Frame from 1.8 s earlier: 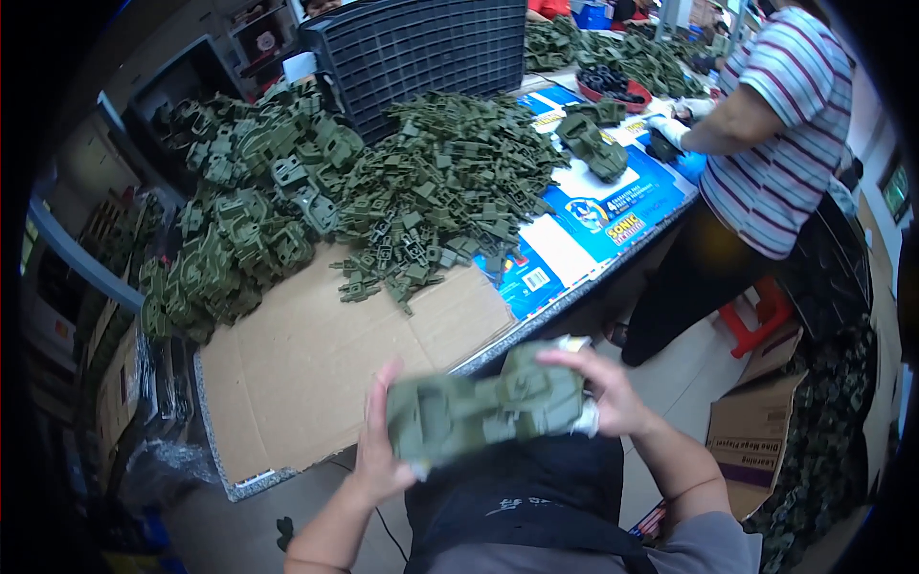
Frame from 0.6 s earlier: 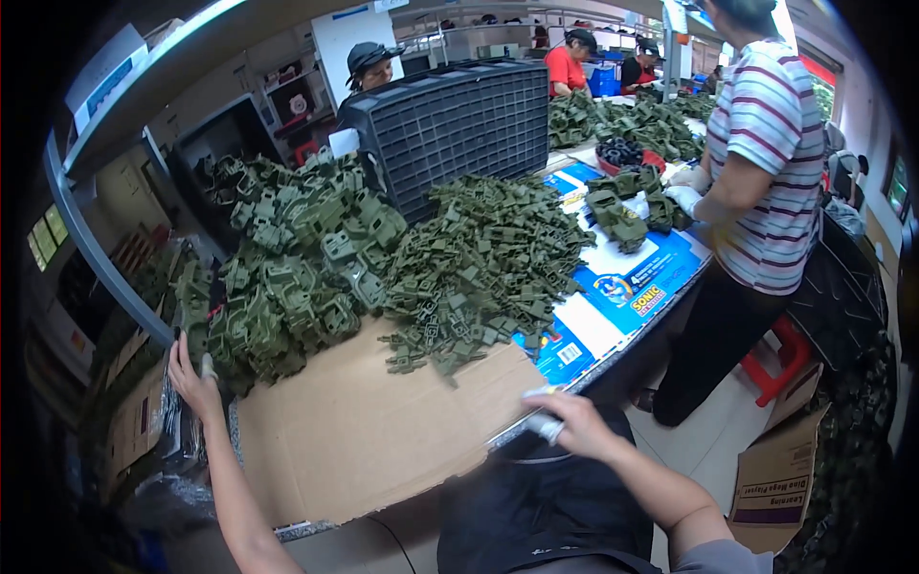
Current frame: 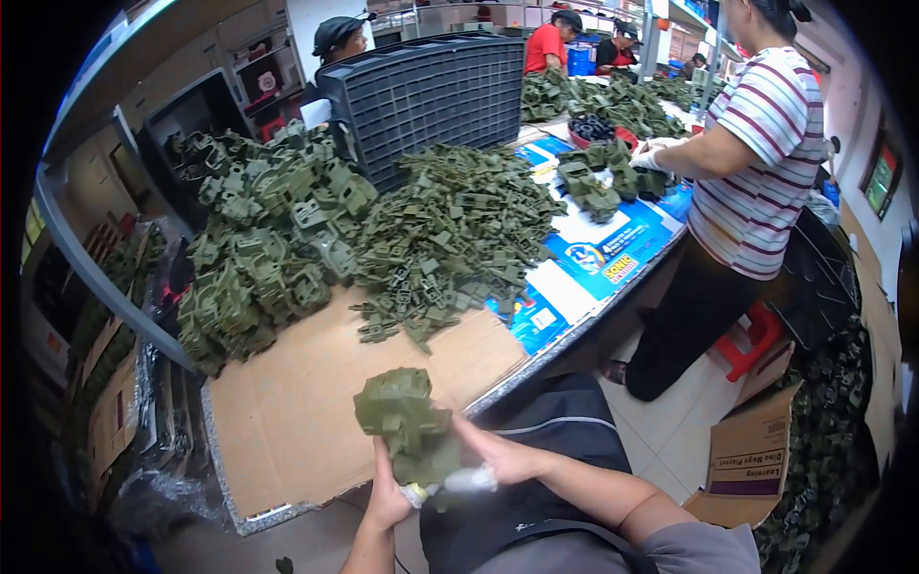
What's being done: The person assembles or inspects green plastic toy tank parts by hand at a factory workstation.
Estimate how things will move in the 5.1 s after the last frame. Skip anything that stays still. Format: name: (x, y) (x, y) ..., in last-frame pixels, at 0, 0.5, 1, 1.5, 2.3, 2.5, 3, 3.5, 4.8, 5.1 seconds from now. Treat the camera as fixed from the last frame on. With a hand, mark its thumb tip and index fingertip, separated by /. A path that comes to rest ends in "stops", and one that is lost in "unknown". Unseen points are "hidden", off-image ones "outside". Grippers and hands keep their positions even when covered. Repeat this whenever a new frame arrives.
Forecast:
green tank body half with white sticker: (414, 423) (412, 396) (383, 407) (383, 407) (383, 407) (383, 407) (383, 407) (383, 407) (375, 405) (384, 461)
green tank body half: (398, 428) (313, 465) (404, 512) (466, 518) (477, 523) (471, 522) (435, 510) (457, 504) (380, 518) (367, 477)
small green plastic tank part: hidden hidden hidden (494, 467) (505, 497) (497, 491) hidden hidden hidden hidden
small green plastic tank part: hidden hidden hidden hidden hidden hidden (509, 263) (491, 432) hidden hidden
left hand: (439, 476)/(366, 416) (313, 492)/(337, 463) (391, 525)/(413, 489) (461, 507)/(477, 492) (490, 516)/(496, 500) (486, 512)/(491, 500) (431, 495)/(431, 470) (431, 487)/(457, 482) (355, 514)/(380, 494) (385, 473)/(350, 456)
right hand: (447, 472)/(437, 397) (446, 457)/(410, 404) (513, 311)/(520, 300) (518, 467)/(503, 456) (523, 499)/(506, 497) (517, 498)/(499, 497) (520, 297)/(508, 265) (523, 440)/(506, 435) (421, 427)/(388, 394) (438, 500)/(421, 451)

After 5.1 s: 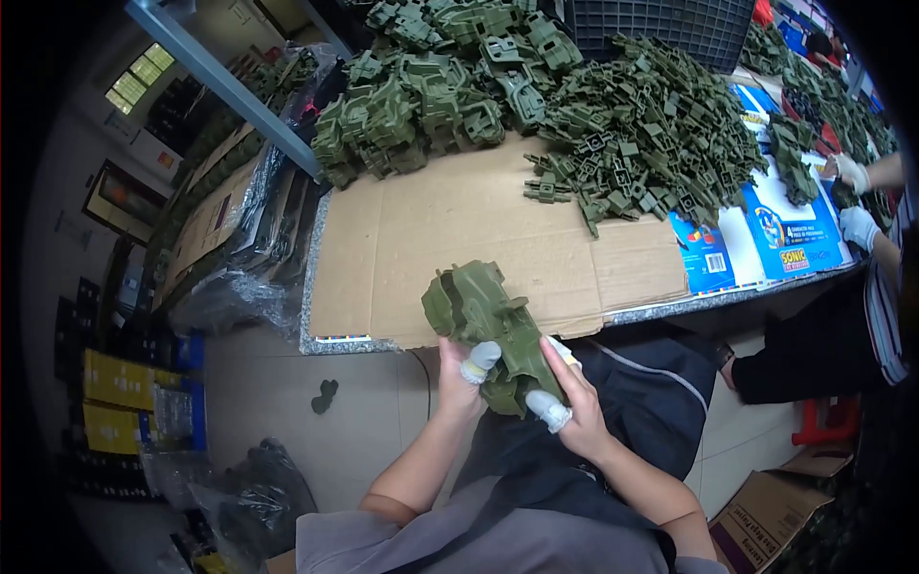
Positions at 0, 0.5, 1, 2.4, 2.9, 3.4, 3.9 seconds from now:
green tank body half with white sticker: (500, 333) (486, 353) (530, 428) (527, 441) (531, 442) (536, 437) (547, 429)
green tank body half: (467, 342) (470, 367) (524, 442) (524, 456) (528, 457) (534, 453) (546, 443)
left hand: (488, 345)/(458, 312) (466, 356)/(476, 330) (525, 449)/(561, 390) (524, 450)/(565, 413) (527, 449)/(562, 413) (525, 443)/(548, 389) (524, 459)/(523, 399)
right hand: (530, 398)/(543, 340) (547, 417)/(551, 359) (588, 448)/(565, 402) (578, 464)/(564, 426) (583, 461)/(565, 423) (574, 452)/(565, 418) (529, 450)/(513, 400)

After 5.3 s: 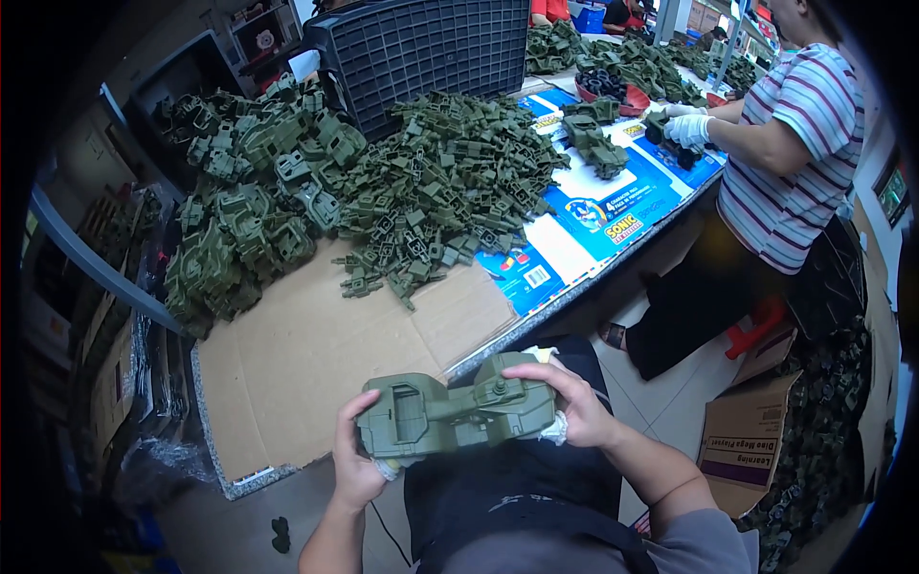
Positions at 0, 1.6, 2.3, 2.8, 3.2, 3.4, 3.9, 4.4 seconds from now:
green tank body half with white sticker: hidden (351, 314) (378, 346) stops
green tank body half: hidden (337, 324) (402, 487) (444, 485) (453, 496) (453, 496) (437, 474) (426, 475)
small green plastic tank part: hidden hidden (448, 211) (488, 440) (486, 465) (483, 467) hidden hidden
left hand: (424, 458)/(365, 384) (336, 374)/(265, 310) (386, 492)/(408, 449) (441, 474)/(461, 451) (467, 487)/(475, 466) (468, 486)/(475, 469) (438, 464)/(447, 444) (398, 448)/(426, 441)
right hand: (521, 426)/(505, 367) (380, 357)/(373, 280) (472, 236)/(442, 216) (505, 452)/(489, 436) (512, 472)/(489, 469) (513, 472)/(490, 467) (513, 359)/(489, 347) (504, 401)/(486, 388)

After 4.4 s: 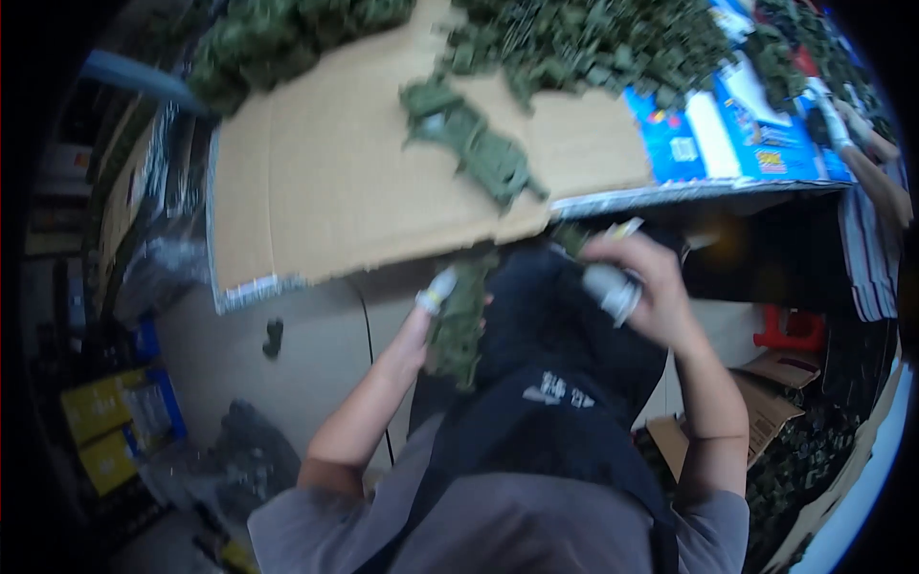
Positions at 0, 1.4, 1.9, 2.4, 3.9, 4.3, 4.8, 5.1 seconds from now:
green tank body half with white sticker: (470, 142) (468, 143) (432, 260) (466, 298) (478, 358) (484, 351) (507, 355) (512, 352)
green tank body half: (461, 319) (385, 287) (415, 279) (450, 311) (476, 372) (485, 366) (508, 369) (514, 367)
left hand: (440, 277)/(474, 277) (366, 292)/(386, 257) (440, 278)/(399, 234) (375, 297)/(355, 243) (473, 371)/(512, 328) (453, 380)/(445, 311) (471, 374)/(470, 316) (474, 367)/(477, 316)
right hand: (604, 271)/(593, 248) (504, 226)/(513, 157) (495, 349)/(490, 284) (518, 332)/(513, 269) (534, 364)/(517, 334) (540, 354)/(535, 309) (510, 350)/(464, 303) (519, 350)/(475, 309)

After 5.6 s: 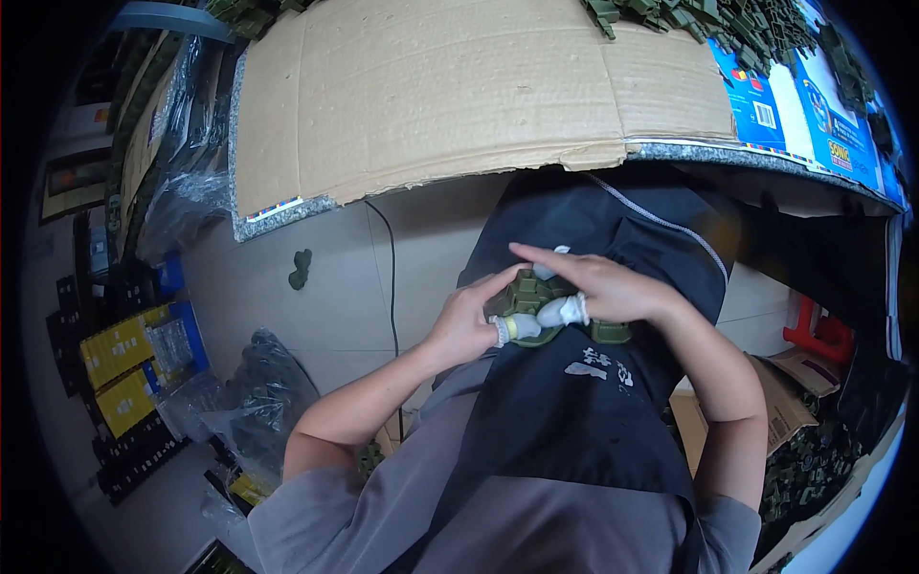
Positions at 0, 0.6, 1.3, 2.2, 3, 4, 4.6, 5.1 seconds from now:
green tank body half with white sticker: (560, 301) (561, 307) (636, 283) (670, 201) (688, 207) (652, 281) hidden hidden
green tank body half: (560, 319) (560, 323) (639, 305) (675, 185) (680, 220) (650, 295) hidden hidden
left hand: (517, 325)/(518, 271) (509, 320)/(515, 268) (620, 315)/(650, 230) (610, 212)/(601, 81) (656, 201)/(655, 104) (603, 289)/(654, 239) unknown
right hand: (550, 312)/(511, 248) (560, 291)/(507, 256) (653, 314)/(670, 221) (718, 264)/(738, 195) (707, 257)/(762, 128) (668, 301)/(664, 241) unknown

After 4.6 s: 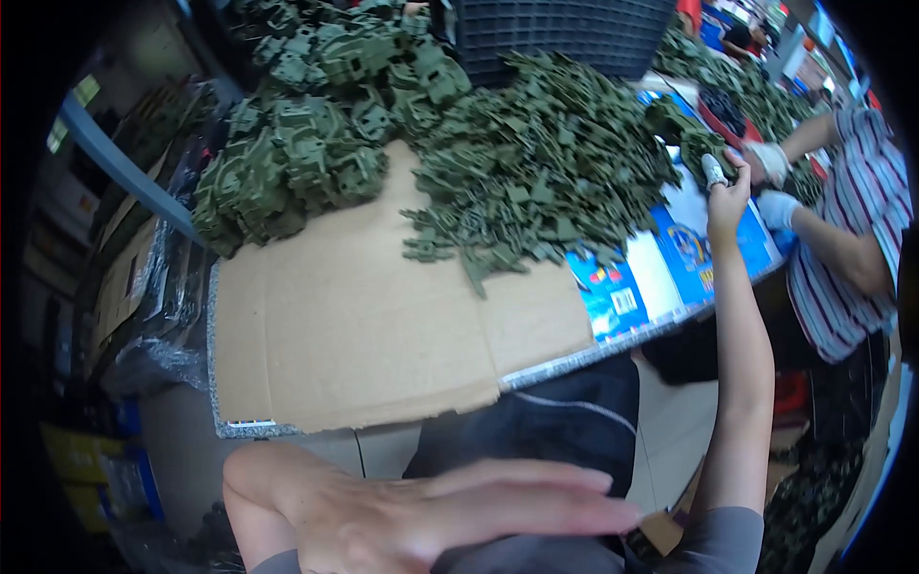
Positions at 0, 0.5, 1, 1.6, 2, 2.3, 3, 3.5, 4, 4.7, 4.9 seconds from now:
green tank body half with white sticker: (698, 143) (660, 110) stops
green tank body half: (694, 149) (660, 115) stops
green tank body half with white sticker: hidden hidden hidden (469, 172) (433, 167) (382, 230) (375, 378) (372, 358) stops
green tank body half: hidden hidden hidden (465, 195) (419, 176) (351, 241) (327, 403) (398, 480) (499, 345) (447, 473) (451, 478)
small green plastic tank part: hidden hidden hidden hidden hidden hidden hidden hidden hidden (581, 287) (575, 309)
left hand: outside (304, 290)/(460, 403) (249, 535)/(337, 546) (466, 233)/(420, 204) (417, 215)/(387, 180) (363, 289)/(351, 236) (362, 443)/(328, 396) (373, 492)/(414, 448) (508, 344)/(496, 303) (455, 457)/(475, 430) (453, 457)/(477, 443)
right hand: (705, 157)/(719, 151) (686, 106)/(686, 86) (434, 181)/(441, 168) (513, 152)/(492, 137) (465, 231)/(460, 181) (432, 306)/(405, 278) (424, 432)/(398, 361) (452, 212)/(454, 165) (542, 217)/(545, 196) (583, 306)/(581, 294) (578, 326)/(587, 312)

